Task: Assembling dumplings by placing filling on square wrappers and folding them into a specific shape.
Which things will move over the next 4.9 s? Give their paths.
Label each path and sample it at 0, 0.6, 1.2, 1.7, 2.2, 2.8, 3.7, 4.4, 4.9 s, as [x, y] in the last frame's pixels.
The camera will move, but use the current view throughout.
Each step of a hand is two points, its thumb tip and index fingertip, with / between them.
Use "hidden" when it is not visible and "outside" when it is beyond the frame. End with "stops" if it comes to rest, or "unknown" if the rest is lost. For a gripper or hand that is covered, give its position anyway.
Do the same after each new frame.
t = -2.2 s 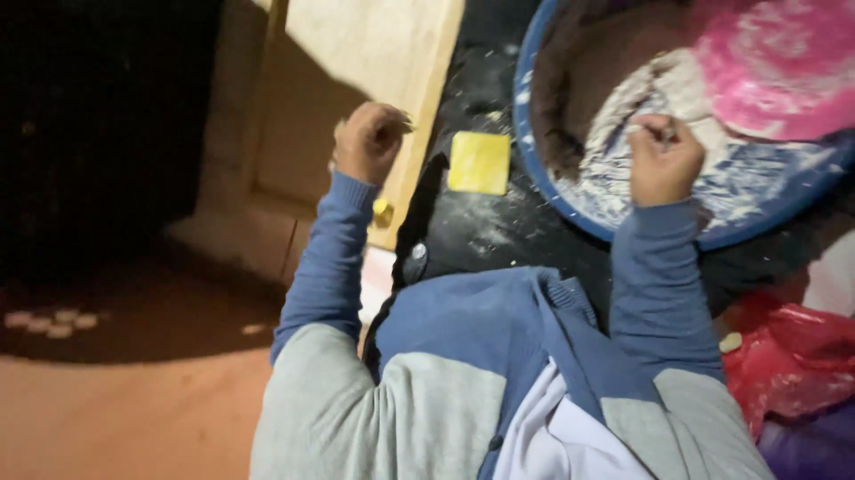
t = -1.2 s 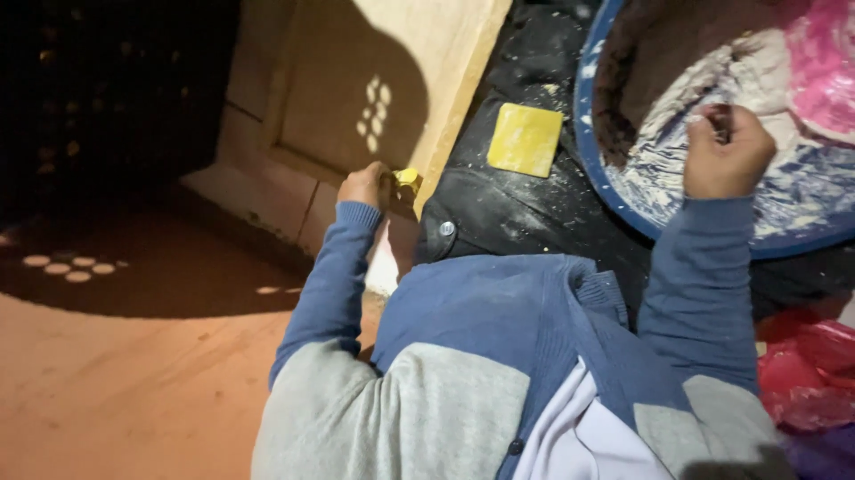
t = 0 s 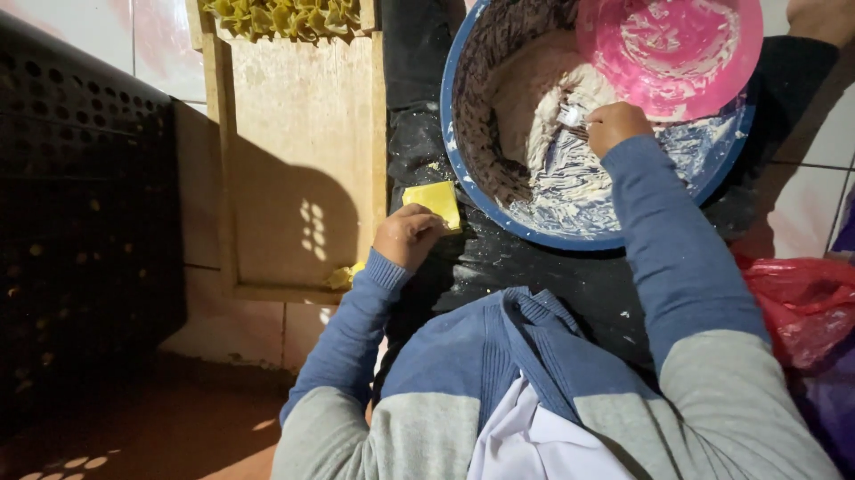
metal fork: [577, 123] [574, 101] [538, 151] [554, 148] [606, 122] [593, 114] [527, 156] [553, 179] [559, 182]
yellow dumpling wrapper: [433, 205] [404, 179] [510, 144] [474, 129] [478, 140] [478, 142] [500, 146] [516, 155] [520, 162]
left hand: [444, 227]/[442, 228] [380, 173]/[388, 183] [482, 126]/[501, 126] [440, 122]/[464, 111] [445, 128]/[465, 116] [447, 134]/[463, 122] [467, 141]/[488, 132] [489, 143]/[503, 136] [515, 158]/[522, 188]
right hand: [596, 127]/[587, 123] [594, 119]/[585, 106] [564, 160]/[554, 149] [585, 165]/[573, 157] [624, 132]/[618, 124] [609, 138]/[613, 129] [556, 173]/[545, 161] [544, 165]/[542, 164] [533, 165]/[527, 163]

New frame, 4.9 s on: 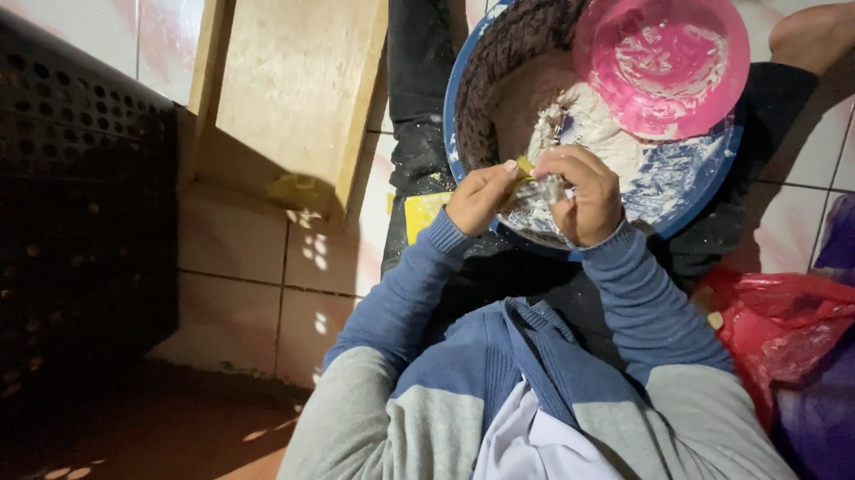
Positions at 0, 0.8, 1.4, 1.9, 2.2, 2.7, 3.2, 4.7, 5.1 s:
metal fork: [561, 191] [573, 189] [581, 194] [583, 168] [566, 194] [543, 197] [554, 186] stops
folded yellow dumpling: [285, 191] [285, 191] [285, 191] [285, 191] [285, 191] [285, 191] [285, 191] [287, 310] [289, 250]
folded yellow dumpling: [310, 193] [310, 193] [310, 193] [310, 193] [310, 193] [310, 193] [310, 193] [301, 308] [301, 246]
yellow dumpling wrapper: [522, 171] [504, 192] [515, 201] [526, 200] [529, 203] [511, 213] [518, 211] [511, 215] [510, 218]
wooden tray of dumplings: [295, 12] [295, 12] [295, 12] [295, 12] [295, 12] [295, 12] [262, 98] [300, 223] [300, 223]
left hand: [518, 167]/[524, 196] [500, 182]/[506, 167] [502, 189]/[508, 175] [513, 195]/[514, 181] [524, 198]/[516, 178] [501, 206]/[501, 188] [329, 214]/[297, 189] [334, 275]/[315, 275] [327, 224]/[313, 234]
right hand: [536, 173]/[531, 171] [520, 184]/[529, 180] [533, 190]/[536, 174] [549, 180]/[545, 182] [523, 210]/[538, 186] [528, 202]/[523, 192] [536, 200]/[531, 187] [528, 201]/[527, 188] [529, 203]/[528, 190]

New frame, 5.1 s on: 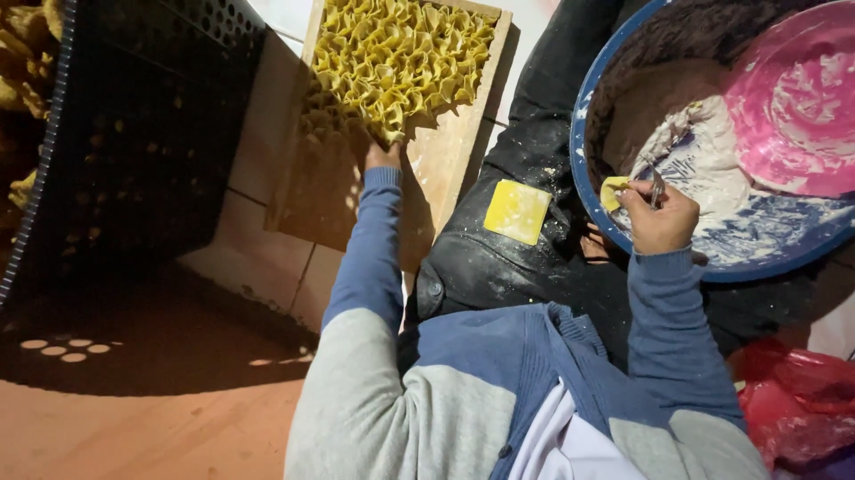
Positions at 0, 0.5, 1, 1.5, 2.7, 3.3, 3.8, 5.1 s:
metal fork: [655, 187] [652, 184] [579, 194] [623, 211] [691, 166] [665, 154] [671, 134] [689, 137]
yellow dumpling wrapper: [613, 192] [608, 184] [573, 210] [420, 131] [404, 131] stops
yellow dumpling wrapper: [517, 212] [517, 212] [517, 212] [517, 212] [528, 190] [536, 145] [620, 120] [602, 120]
left hand: [400, 144]/[381, 149] [462, 149]/[446, 116] [565, 214]/[561, 195] [416, 135]/[413, 128] [529, 216]/[523, 215] [496, 127]/[511, 142] [612, 105]/[601, 109] [573, 120]/[585, 115]
right hand: [626, 195]/[633, 180] [619, 187]/[626, 173] [580, 200]/[581, 192] [638, 228]/[641, 230] [707, 182]/[707, 176] [685, 168]/[675, 167] [685, 162]/[680, 143] [690, 157]/[691, 159]

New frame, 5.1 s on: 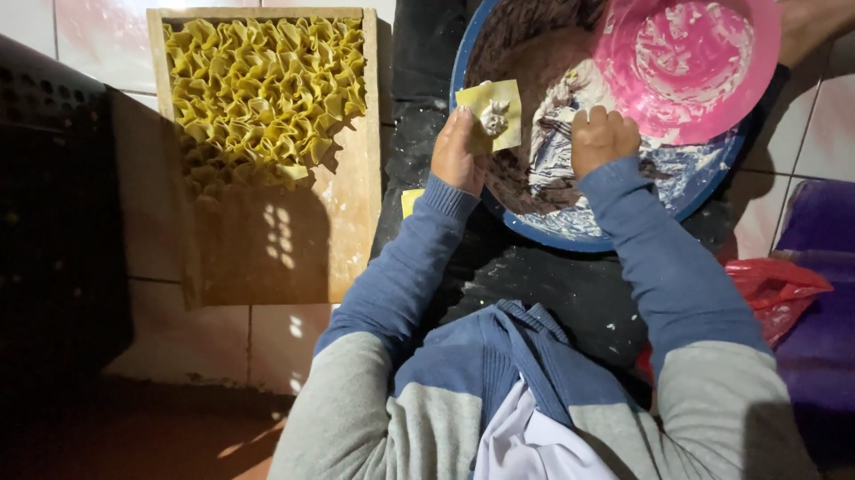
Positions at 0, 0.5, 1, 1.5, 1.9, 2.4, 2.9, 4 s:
metal fork: [577, 107] [573, 130] [567, 161] [574, 179] [568, 163] [565, 167] [592, 145] [594, 149]
yellow dumpling wrapper: [490, 116] [492, 118] [533, 185] [534, 152] [533, 166] [535, 168] [542, 145] [539, 155]
left hand: [464, 117]/[475, 108] [467, 113]/[481, 106] [518, 143]/[537, 160] [504, 118]/[534, 129] [526, 138]/[539, 162] [524, 136]/[541, 160] [525, 146]/[540, 130] [521, 151]/[529, 136]
right hand: [582, 126]/[584, 127] [623, 151]/[619, 138] [599, 165]/[589, 151] [554, 179]/[563, 161] [550, 161]/[560, 159] [539, 166]/[543, 149] [564, 141]/[571, 133] [580, 153]/[570, 135]

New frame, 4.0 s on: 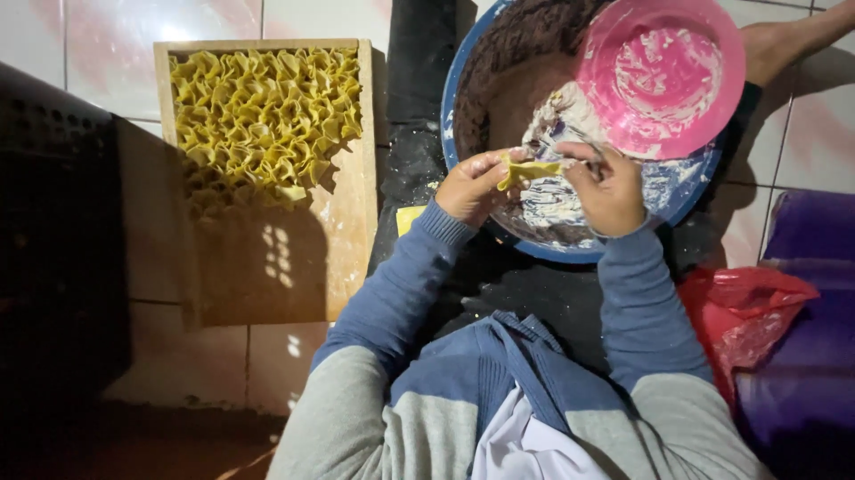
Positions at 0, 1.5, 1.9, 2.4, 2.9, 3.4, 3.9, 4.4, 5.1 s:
metal fork: [581, 164] [528, 164] [544, 147] [549, 146] [554, 134] [580, 126] [557, 140] [561, 142] [537, 163]
yellow dumpling wrapper: [529, 171] [510, 181] [353, 167] [330, 150] [337, 151] [346, 159] stops
yellow dumpling wrapper: [409, 219] [409, 219] [409, 219] [409, 219] [409, 219] [437, 226] [428, 208] [484, 146] [504, 146]
left hand: [512, 167]/[519, 153] [508, 186]/[502, 159] [360, 163]/[356, 157] [331, 150]/[328, 147] [342, 154]/[338, 151] [445, 246]/[440, 243] [390, 204]/[393, 206] [472, 133]/[471, 134] [476, 138]/[491, 136]
right hand: [568, 168]/[558, 152] [539, 171]/[535, 171] [543, 159]/[548, 171] [545, 156]/[562, 184] [577, 153]/[571, 140] [593, 154]/[599, 140] [577, 165]/[571, 148] [582, 161]/[572, 149] [575, 179]/[568, 173]

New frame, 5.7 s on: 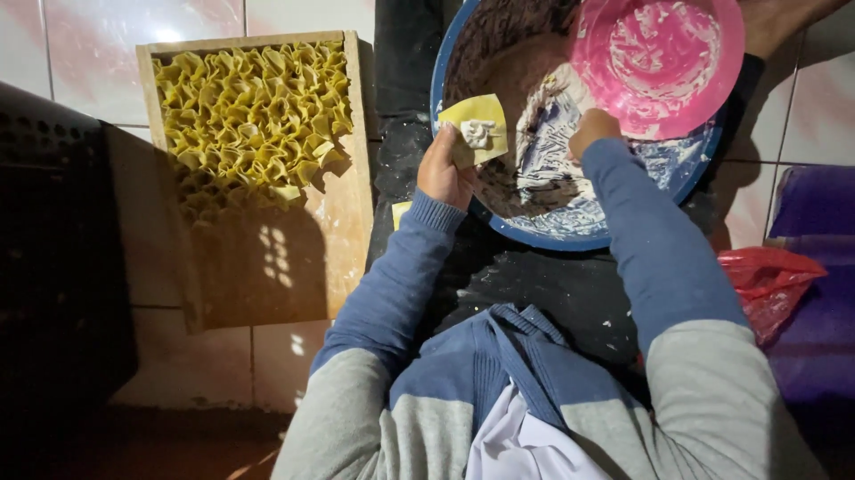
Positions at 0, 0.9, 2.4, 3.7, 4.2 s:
metal fork: [568, 136] [516, 152] [550, 166] [590, 143] [577, 161]
yellow dumpling wrapper: [474, 129] [492, 140] [505, 175] [529, 168] [530, 166]
left hand: [448, 124]/[461, 114] [463, 130]/[481, 127] [493, 137]/[524, 139] [517, 167]/[520, 151] [525, 170]/[520, 153]
right hand: [576, 148]/[578, 138] [547, 169]/[541, 160] [526, 158]/[523, 154] [552, 160]/[545, 156] [535, 177]/[546, 153]

